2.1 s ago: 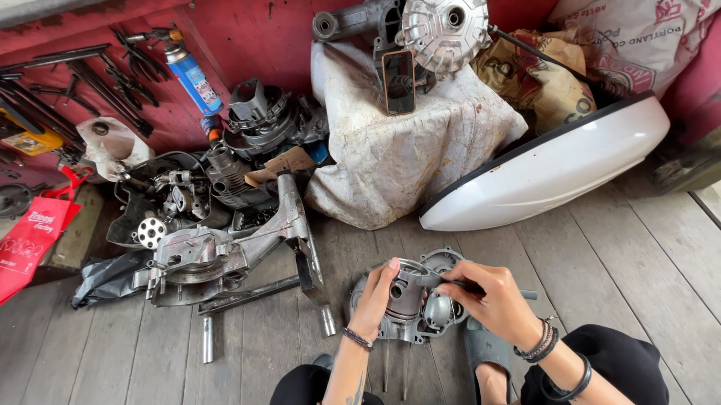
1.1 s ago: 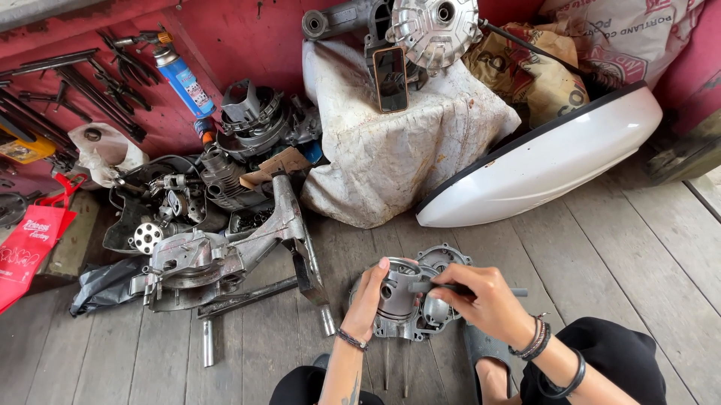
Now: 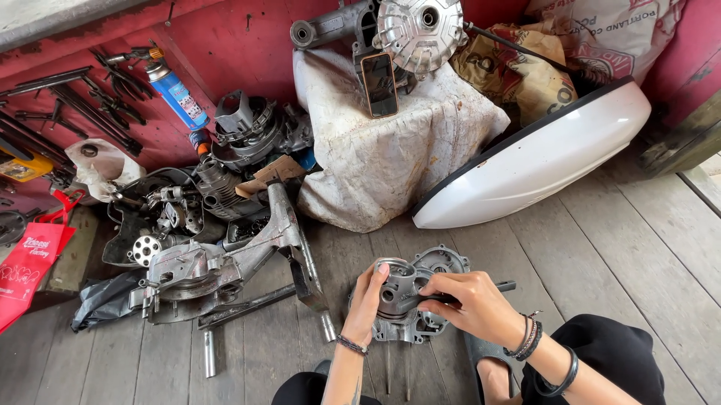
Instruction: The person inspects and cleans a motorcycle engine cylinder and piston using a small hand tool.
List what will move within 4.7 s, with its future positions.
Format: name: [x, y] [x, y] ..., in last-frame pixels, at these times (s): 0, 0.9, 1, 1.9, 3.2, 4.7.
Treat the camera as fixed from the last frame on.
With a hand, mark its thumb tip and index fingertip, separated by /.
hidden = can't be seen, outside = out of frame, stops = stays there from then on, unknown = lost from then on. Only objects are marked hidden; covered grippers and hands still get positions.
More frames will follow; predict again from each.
silver metal piston: [395, 289] [410, 283] [410, 282] [408, 285] [386, 278] [387, 280]
long flat metal file: [447, 296] [459, 264] [457, 268] [456, 275] [439, 274] [440, 278]
left hand: [383, 267]/[403, 266] [408, 277]/[417, 259] [409, 278]/[413, 258] [408, 285]/[410, 260] [380, 277]/[377, 255] [382, 272]/[381, 257]
right hand: [425, 309]/[428, 296] [434, 295]/[449, 271] [432, 303]/[448, 276] [430, 314]/[444, 284] [413, 303]/[430, 279] [407, 312]/[425, 284]

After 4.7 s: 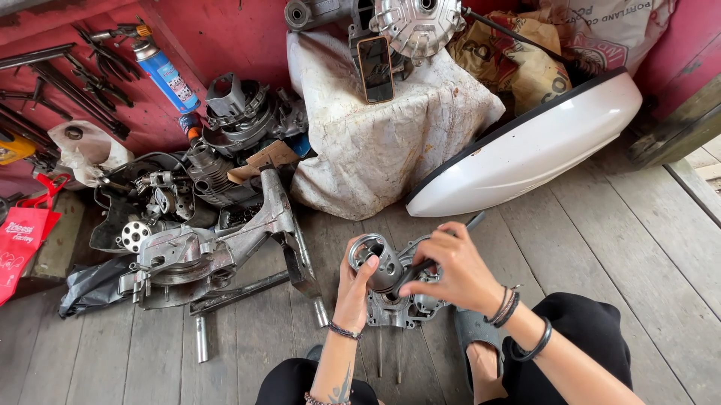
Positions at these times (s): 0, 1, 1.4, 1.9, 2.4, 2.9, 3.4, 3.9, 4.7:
long flat metal file: [430, 260] [437, 250] [435, 253] [426, 266] [427, 264] [430, 259] [431, 258] [423, 274] [420, 274]
left hand: [373, 255]/[372, 240] [375, 257]/[378, 242] [377, 259]/[375, 241] [393, 269]/[373, 245] [391, 269]/[371, 244] [391, 269]/[378, 243] [376, 268]/[373, 238] [366, 261]/[363, 234] [360, 259]/[361, 233]
right hand: [398, 294]/[416, 267] [411, 279]/[429, 255] [406, 280]/[427, 257] [396, 301]/[415, 272] [400, 294]/[418, 266] [401, 282]/[424, 260] [409, 264]/[417, 254] [398, 281]/[411, 272] [396, 279]/[412, 275]

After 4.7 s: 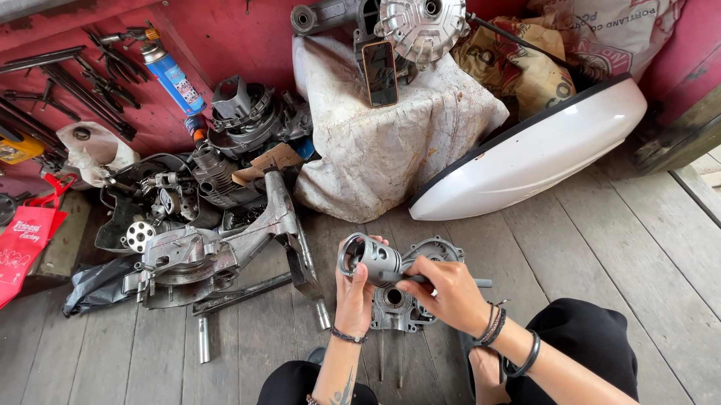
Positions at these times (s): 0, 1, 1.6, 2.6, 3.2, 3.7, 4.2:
silver metal piston: [373, 260] [365, 264] [357, 268] stops
long flat metal file: [424, 280] [428, 267] [410, 282] [416, 268] [409, 286] [415, 269] [411, 281]
left hand: [364, 265]/[364, 238] [366, 265]/[363, 240] [354, 268]/[351, 247] stops
right hand: [399, 285]/[416, 281] [410, 272]/[420, 269] [389, 293]/[401, 286] [399, 276]/[406, 269] [387, 296]/[399, 287] [398, 276]/[404, 270] [389, 291]/[402, 285]

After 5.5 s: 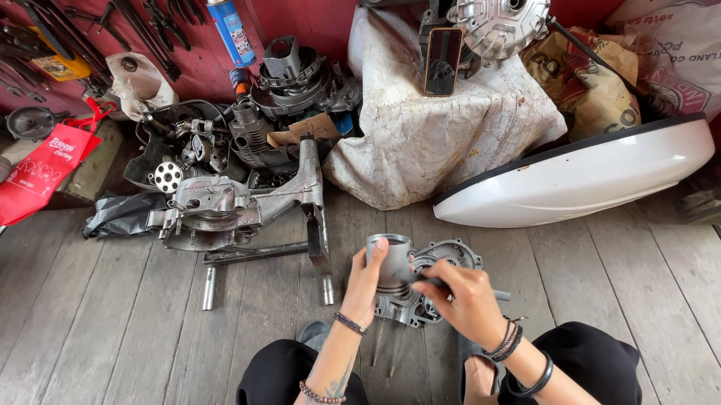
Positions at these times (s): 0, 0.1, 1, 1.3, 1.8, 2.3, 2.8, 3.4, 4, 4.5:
silver metal piston: [392, 263] [390, 263] [401, 265] [402, 270] [400, 270] [402, 268] [402, 274] [403, 275] [396, 269] [399, 271]
long flat metal file: [440, 283] [437, 287] [445, 285] [452, 281] [445, 291] [445, 296] [450, 289] [455, 281] [442, 298] [450, 288]
right hand: [414, 287]/[429, 283] [413, 292]/[427, 285] [421, 291]/[435, 284] [425, 286]/[438, 277] [420, 295]/[435, 287] [419, 300]/[433, 292] [423, 293]/[435, 284] [428, 284]/[442, 278] [415, 302]/[431, 296] [423, 291]/[435, 282]

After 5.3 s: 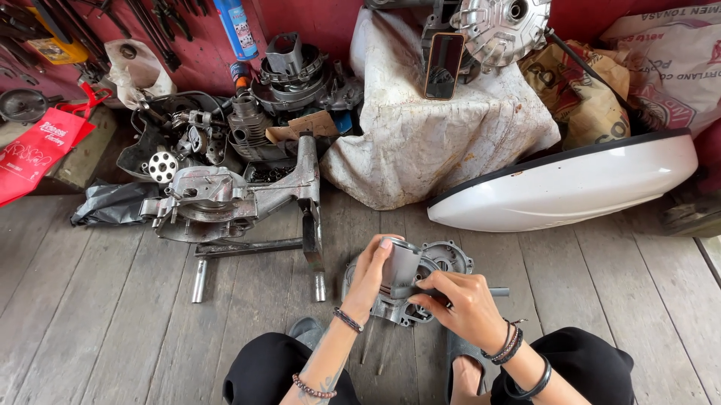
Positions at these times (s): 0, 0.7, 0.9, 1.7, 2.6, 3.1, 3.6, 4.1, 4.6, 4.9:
long flat metal file: [439, 294] [440, 292] [441, 291] [439, 295] [449, 283] [452, 280] [445, 286] [442, 292] [444, 291] [464, 276]
right hand: [413, 302]/[426, 291] [416, 302]/[429, 290] [418, 300]/[429, 288] [415, 304]/[425, 292] [425, 292]/[435, 281] [425, 286]/[437, 279] [419, 294]/[429, 285] [417, 299]/[430, 291] [419, 298]/[431, 290] [439, 280]/[451, 273]

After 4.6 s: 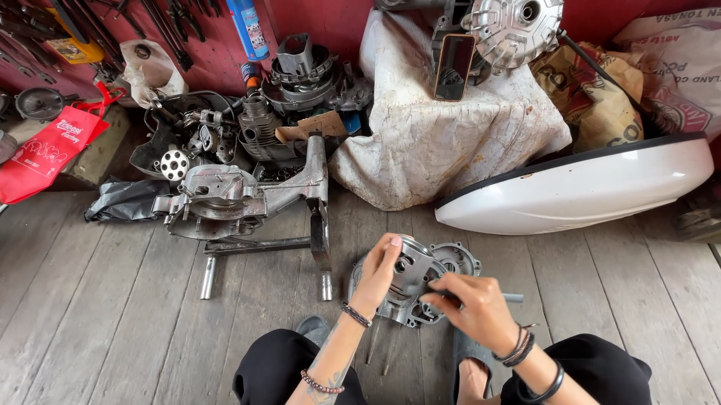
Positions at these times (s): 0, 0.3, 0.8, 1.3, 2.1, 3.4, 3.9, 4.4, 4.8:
long flat metal file: [451, 294] [471, 279] [471, 277] [469, 278] [453, 292] [460, 284] [480, 269] [482, 270] [465, 285]
left hand: [395, 240]/[411, 245] [406, 246]/[417, 248] [403, 243]/[410, 265] [406, 246]/[412, 263] [402, 239]/[410, 254] [396, 232]/[406, 248] [405, 234]/[415, 247] [407, 237]/[417, 247] [398, 233]/[411, 245]
right hand: [426, 300]/[438, 292] [446, 282]/[458, 276] [444, 281]/[456, 273] [446, 280]/[457, 274] [432, 297]/[439, 287] [440, 288]/[444, 277] [460, 271]/[469, 261] [457, 270]/[470, 265] [443, 285]/[448, 276]

